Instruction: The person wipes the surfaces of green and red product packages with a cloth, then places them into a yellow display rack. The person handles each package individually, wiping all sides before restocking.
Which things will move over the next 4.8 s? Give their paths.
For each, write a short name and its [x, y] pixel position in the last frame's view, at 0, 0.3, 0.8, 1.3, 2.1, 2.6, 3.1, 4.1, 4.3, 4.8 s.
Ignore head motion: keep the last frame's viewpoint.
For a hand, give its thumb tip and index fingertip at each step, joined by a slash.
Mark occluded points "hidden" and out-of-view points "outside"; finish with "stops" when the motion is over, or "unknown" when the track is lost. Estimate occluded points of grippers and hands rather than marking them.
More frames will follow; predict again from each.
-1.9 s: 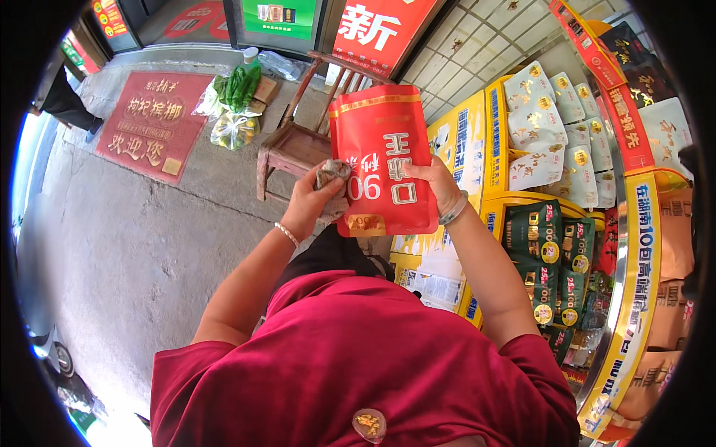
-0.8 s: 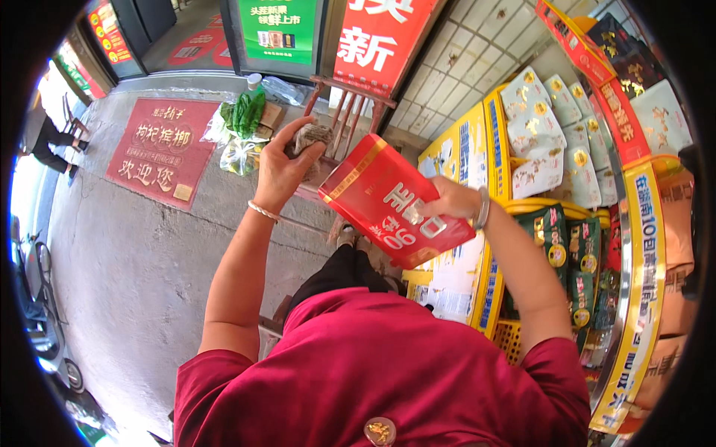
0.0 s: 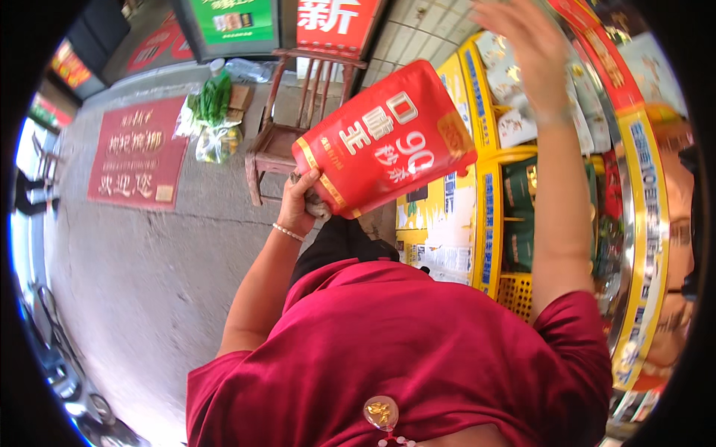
red snack pouch: [384, 140] [378, 101] [400, 116] [397, 141] [463, 122] [471, 192] [563, 262] [530, 299] stops
gray-brown wiping cloth: [317, 205] [340, 198] [364, 214] [330, 143] [369, 218] [363, 221] [405, 215] [389, 205] stops
left hand: [315, 172]/[320, 164] [323, 161]/[335, 153] [350, 178]/[357, 165] [318, 123]/[323, 104] [366, 192]/[379, 188] [371, 192]/[377, 207] [413, 183]/[423, 188] [393, 175]/[404, 178] stops
right hand: [490, 28]/[480, 13] [463, 145]/[458, 120] [427, 136]/[425, 121] [425, 156]/[422, 140] [471, 156]/[476, 134] [491, 217]/[496, 192] [565, 286]/[571, 272] [548, 310]/[574, 319] [548, 302]/[577, 294] [559, 290]/[558, 297]

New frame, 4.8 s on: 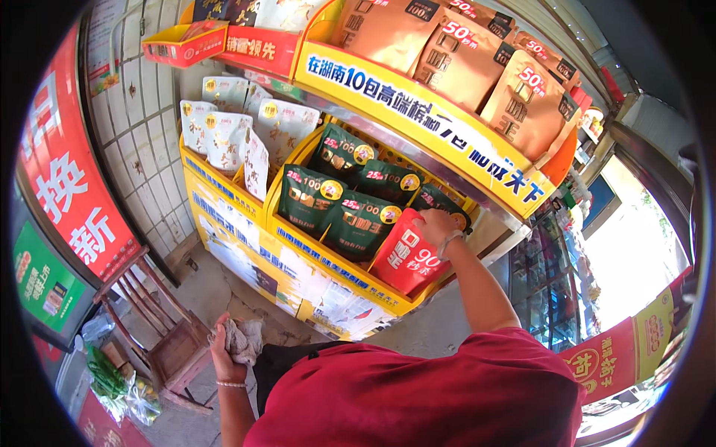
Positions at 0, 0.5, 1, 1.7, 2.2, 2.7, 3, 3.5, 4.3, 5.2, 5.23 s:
gray-brown wiping cloth: [243, 340] [247, 341] [244, 345] [257, 325] [259, 329] [255, 354] [235, 379] [247, 396] [242, 393] [234, 358] [234, 359]
copper-orange snack pouch: [530, 105] [530, 105] [530, 105] [523, 106] [536, 72] [230, 256] [227, 314] [246, 349] [160, 332] stops
left hand: [218, 324]/[227, 313] [221, 326]/[231, 317] [209, 338]/[230, 327] [239, 312]/[248, 301] [249, 319]/[254, 305] [239, 344]/[230, 317] [211, 371]/[219, 364] [225, 388]/[229, 385] [223, 381]/[227, 382] [215, 339]/[220, 341] [215, 341]/[220, 343]
right hand: [414, 221]/[421, 222] [414, 225]/[422, 220] [377, 225]/[373, 211] [535, 76]/[550, 54] [555, 39]/[567, 41] [226, 209]/[224, 204] [229, 292]/[225, 289] [251, 331]/[244, 330] [237, 323]/[235, 316] outside [423, 4]/outside

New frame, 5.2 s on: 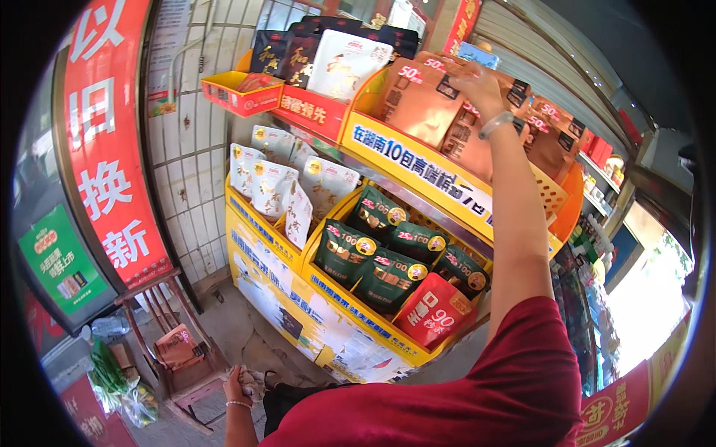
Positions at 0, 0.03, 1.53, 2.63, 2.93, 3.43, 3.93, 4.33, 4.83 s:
gray-brown wiping cloth: [251, 384] [250, 385] [248, 438] [235, 394] [243, 389] [243, 383] [255, 378] [248, 412] [194, 417]
copper-orange snack pouch: [420, 103] [422, 101] [276, 391] [180, 353] stops
copper-orange snack pouch: [474, 139] [474, 139] [474, 139] [474, 139] [474, 139] [476, 132] [330, 114] [274, 350] [228, 366]
left hand: [236, 364]/[240, 367] [235, 366]/[239, 369] [234, 415]/[239, 414] [229, 390]/[226, 380] [231, 379]/[233, 373] [231, 369]/[238, 368] [255, 371]/[244, 352] [243, 396]/[245, 383] [192, 402]/[193, 401]
right hand: [455, 76]/[466, 62] [450, 81]/[458, 70] [283, 372]/[281, 370] [237, 259]/[228, 247] [388, 94]/[387, 77] [486, 103]/[491, 95] [389, 66]/[394, 46] [280, 324]/[280, 324] [233, 343]/[230, 344]

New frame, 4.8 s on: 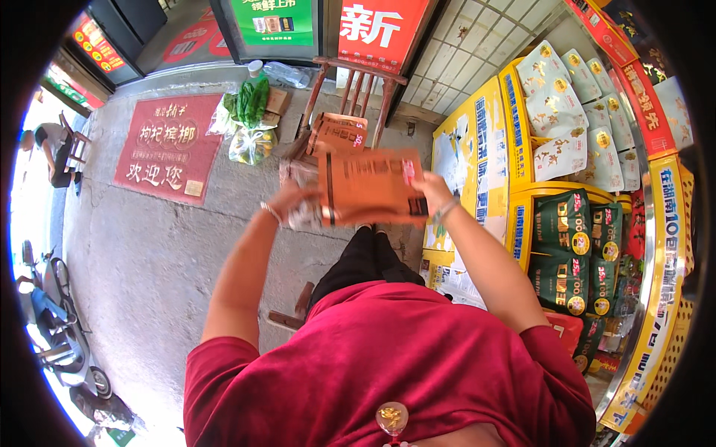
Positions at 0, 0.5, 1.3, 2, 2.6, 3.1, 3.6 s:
gray-brown wiping cloth: [302, 199] [306, 237] [374, 219] [365, 223] [393, 224] [400, 253] [333, 224]
copper-orange snack pouch: [371, 186] [345, 141] stops
copper-orange snack pouch: hidden hidden hidden hidden [627, 225] [438, 172] [376, 172]
left hand: [317, 188]/[317, 187] [313, 214]/[312, 215] [380, 211]/[383, 204] [371, 207]/[373, 203] [405, 224]/[408, 215] [407, 232]/[416, 225] [335, 195]/[347, 203]
right hand: [410, 181]/[406, 178] [420, 218]/[421, 212] unknown

